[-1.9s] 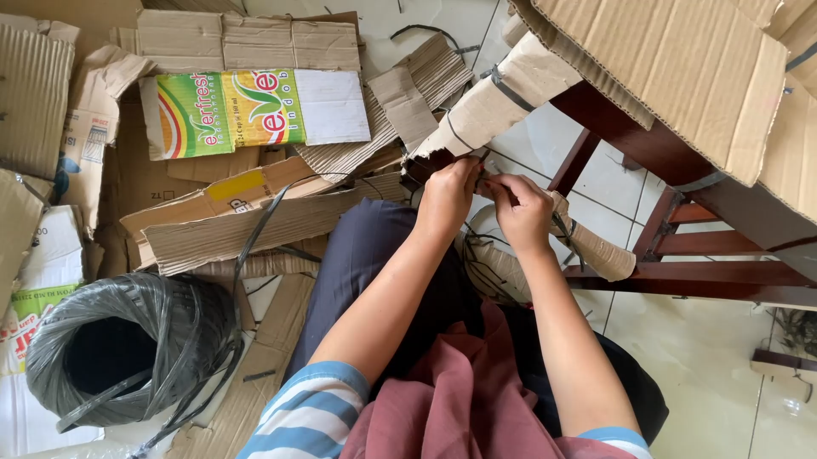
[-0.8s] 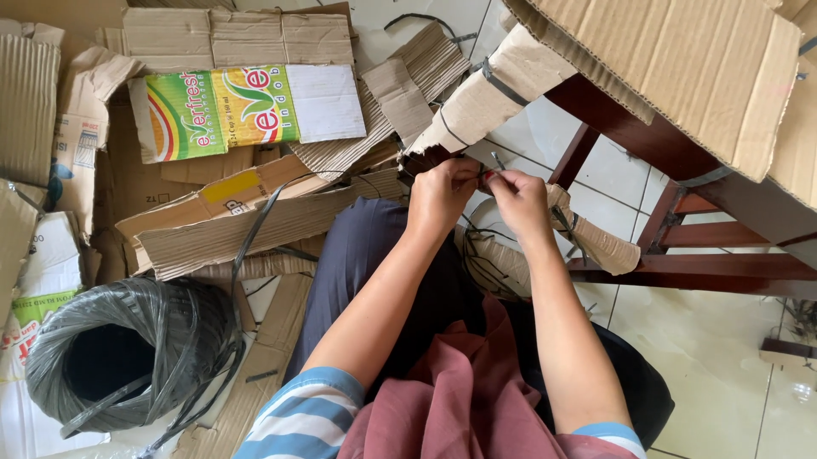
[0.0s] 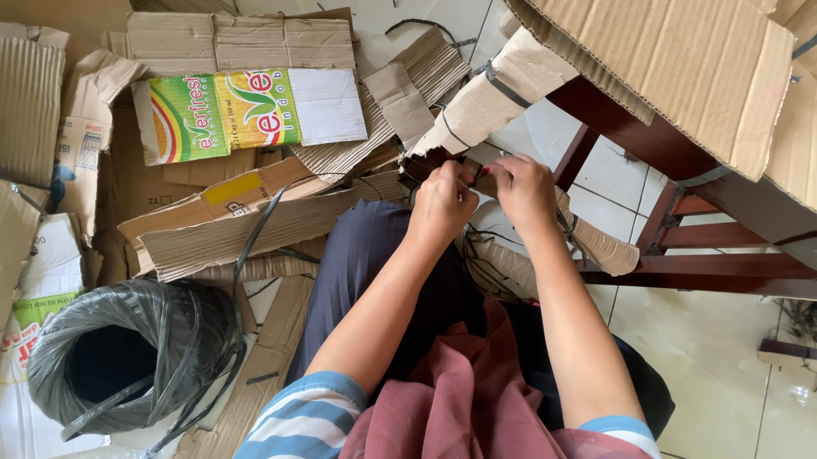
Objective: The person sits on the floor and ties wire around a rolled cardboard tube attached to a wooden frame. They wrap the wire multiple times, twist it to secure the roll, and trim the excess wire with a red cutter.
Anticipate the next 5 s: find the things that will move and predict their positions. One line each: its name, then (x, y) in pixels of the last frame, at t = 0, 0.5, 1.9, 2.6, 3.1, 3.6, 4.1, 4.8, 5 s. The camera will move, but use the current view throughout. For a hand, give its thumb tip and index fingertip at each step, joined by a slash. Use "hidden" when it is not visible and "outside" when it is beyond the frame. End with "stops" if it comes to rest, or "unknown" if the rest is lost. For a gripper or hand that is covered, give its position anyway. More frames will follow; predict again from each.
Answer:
dark wooden chair wrapped in cardboard: (677, 150) (677, 150) (641, 128) (617, 119) (623, 116) (604, 108) (619, 115) (654, 150) (644, 158)
short black plastic tie: (477, 176) (476, 175) (510, 66) stops
left hand: (463, 192)/(466, 180) (451, 200)/(452, 193) (465, 171)/(436, 125) (469, 125)/(415, 66) (513, 262)/(493, 200) (519, 250)/(492, 206) (499, 252)/(479, 212) (504, 230)/(496, 196) (487, 240)/(485, 206)
right hand: (498, 163)/(492, 167) (492, 151)/(499, 162) (609, 254)/(626, 251) (569, 266)/(600, 250) (514, 251)/(545, 232) (616, 193)/(636, 180) (619, 218)/(641, 211) (633, 239)/(676, 222) (620, 271)/(638, 261)

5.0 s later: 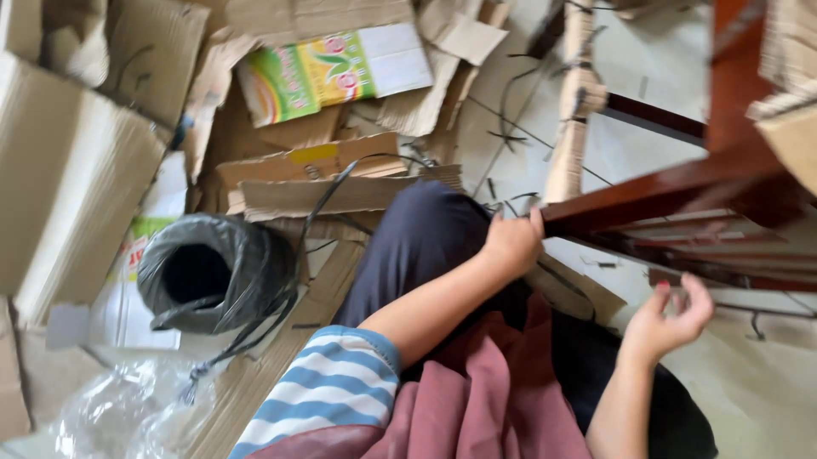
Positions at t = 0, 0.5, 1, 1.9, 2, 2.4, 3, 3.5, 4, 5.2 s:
dark wooden chair wrapped in cardboard: (715, 179) (694, 196) (724, 214) (774, 171) (774, 171) (774, 171) (762, 186) (739, 182) (750, 170) (805, 112)
long corrugated cardboard strip: (345, 194) (345, 194) (363, 183) (562, 225) (556, 195) (608, 280) (554, 280) (544, 296) (674, 272) (614, 201)
left hand: (532, 239)/(536, 206) (524, 270)/(520, 260) (539, 284)/(532, 269) (588, 347)/(598, 320) (559, 261)/(574, 225) (555, 223)/(558, 220) (562, 237)/(560, 209) (580, 206)/(578, 200) (599, 176)/(587, 172) (503, 216)/(493, 209)
right hand: (667, 289)/(689, 281) (494, 154)/(472, 169) (483, 145)/(480, 130) (758, 255)/(748, 293) (759, 254)/(745, 287) (695, 275)/(685, 296) (561, 309)/(557, 279) (573, 341)/(545, 311) (667, 325)/(680, 314) (644, 213)/(654, 205)

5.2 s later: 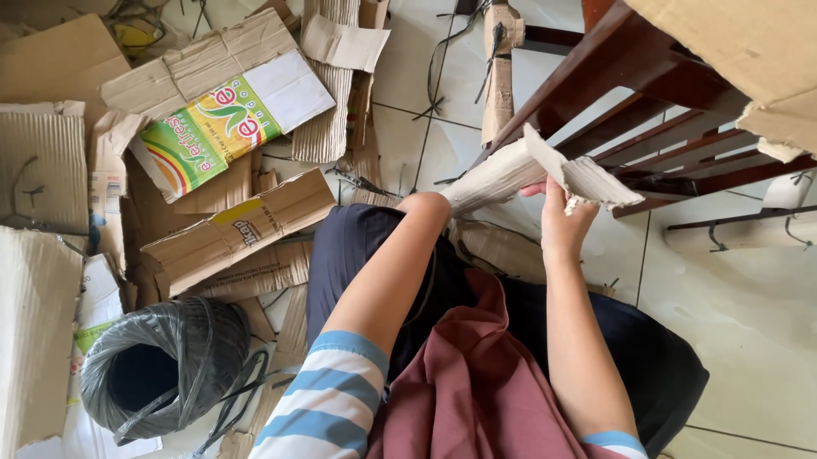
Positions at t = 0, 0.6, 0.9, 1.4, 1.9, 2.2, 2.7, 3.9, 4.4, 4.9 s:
long corrugated cardboard strip: (523, 172) (492, 114) (482, 116) (491, 132) (487, 121) (467, 120) (467, 120) (467, 120) (467, 120) (484, 113)
short black plastic tie: (433, 64) (433, 64) (433, 64) (462, 81) (403, 90) (466, 135) (431, 158) (476, 149) (489, 159) (539, 149)
left hand: (438, 213)/(429, 207) (442, 129)/(435, 109) (452, 109)/(421, 92) (445, 136)/(443, 136) (458, 127)/(473, 142) (486, 165)/(477, 185) (461, 164)/(450, 198) (493, 162)/(500, 164) (503, 172)/(510, 146) (531, 123)/(524, 98)
right hand: (556, 174)/(564, 163) (538, 140)/(530, 165) (547, 158)/(532, 173) (565, 171)/(550, 187) (550, 131)/(522, 166) (541, 174)/(555, 177) (473, 187)/(472, 184) (535, 157)/(533, 157) (548, 167)/(551, 171) (580, 157)/(572, 148)

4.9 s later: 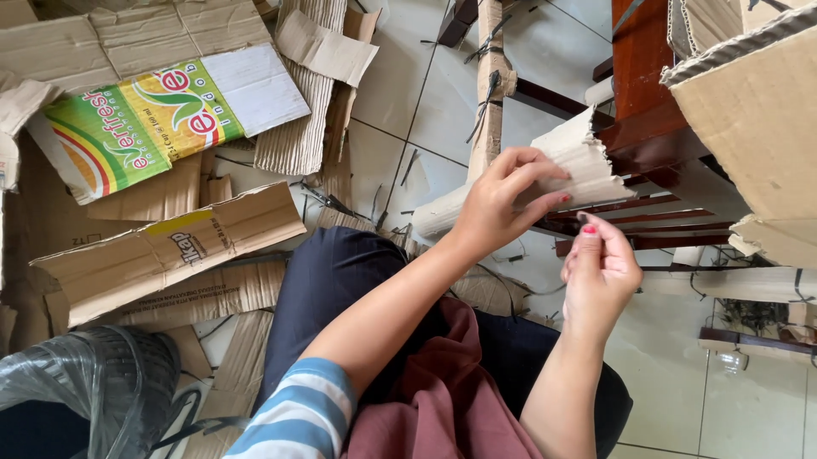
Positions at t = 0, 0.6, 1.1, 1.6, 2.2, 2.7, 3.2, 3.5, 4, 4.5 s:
short black plastic tie: (574, 223) (575, 218) (564, 211) (564, 211) (565, 226) (567, 297) (640, 287) (636, 275) (589, 263) (552, 340)
left hand: (563, 195)/(564, 172) (562, 199)/(576, 187) (564, 190)/(560, 192) (566, 206)/(571, 203) (507, 155)/(520, 169) (554, 280)/(539, 297) (464, 278)/(456, 282) (446, 311)/(435, 310) (491, 307)/(500, 298) (517, 225)/(512, 215)
right hand: (591, 227)/(584, 217) (596, 226)/(593, 222) (587, 230)/(588, 224) (577, 207)/(578, 200) (638, 255)/(636, 253) (578, 300)/(591, 273) (663, 286)/(640, 297) (646, 267)/(619, 276) (660, 276)/(566, 254) (602, 278)/(598, 256)

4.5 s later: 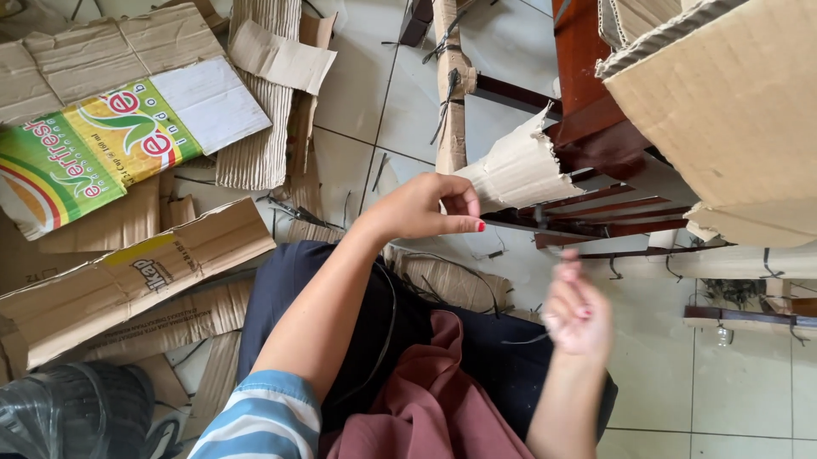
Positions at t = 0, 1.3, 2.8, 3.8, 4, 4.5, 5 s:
long corrugated cardboard strip: (492, 179) (492, 181) (490, 185) (477, 212) (477, 203) (479, 220) (500, 246)
short black plastic tie: (530, 339) (554, 229) (501, 228) (499, 249) (496, 231) (478, 153) (474, 148)
left hand: (481, 229)/(476, 219) (467, 202)/(465, 196) (495, 241)/(468, 137) (462, 260)/(455, 196) (482, 246)/(451, 181) (502, 232)/(469, 160) (467, 195)/(451, 114)
right hand: (575, 273)/(570, 251) (573, 254)/(556, 248) (508, 230)/(511, 224) (511, 213)/(514, 211) (503, 226)/(513, 225) (501, 223)/(501, 227) (500, 226)/(501, 227)

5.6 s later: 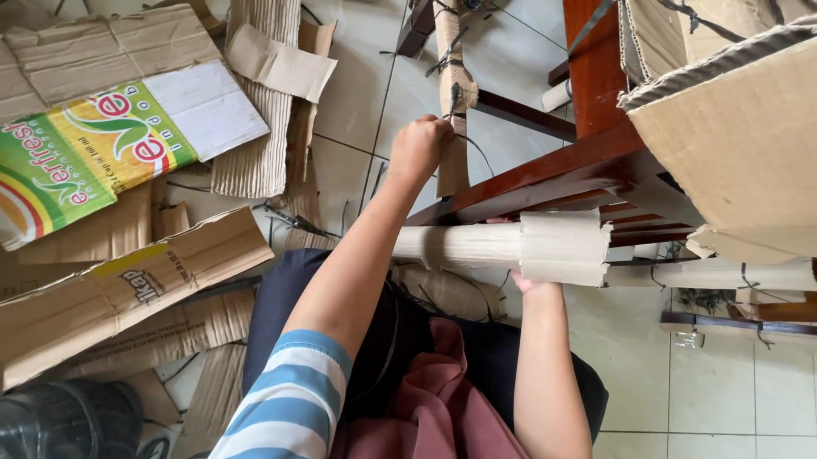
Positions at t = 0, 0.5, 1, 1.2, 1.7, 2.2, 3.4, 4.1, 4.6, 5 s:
long corrugated cardboard strip: (498, 245) (492, 274) (475, 238) (479, 236) (457, 235) (486, 211) (476, 212) (480, 218) (470, 224) (479, 226)
short black plastic tie: (479, 150) (468, 186) (486, 163) (491, 179) (491, 186) (474, 174) (529, 176) (530, 189) (531, 196) (536, 198)
left hand: (449, 137)/(449, 138) (431, 169)/(434, 167) (446, 171)/(444, 169) (460, 203)/(462, 201) (467, 201)/(467, 199) (450, 172)/(443, 185) (572, 227)/(571, 227) (563, 230)/(561, 225) (562, 237)/(560, 236) (552, 238)/(559, 235)
right hand: (547, 304)/(552, 299) (498, 269)/(511, 253) (492, 254)/(501, 242) (494, 248)/(510, 235) (492, 237)/(512, 227) (526, 206)/(551, 232) (539, 219)/(559, 218) (562, 250)/(556, 248) (555, 249)/(560, 255) (567, 223)/(586, 220)

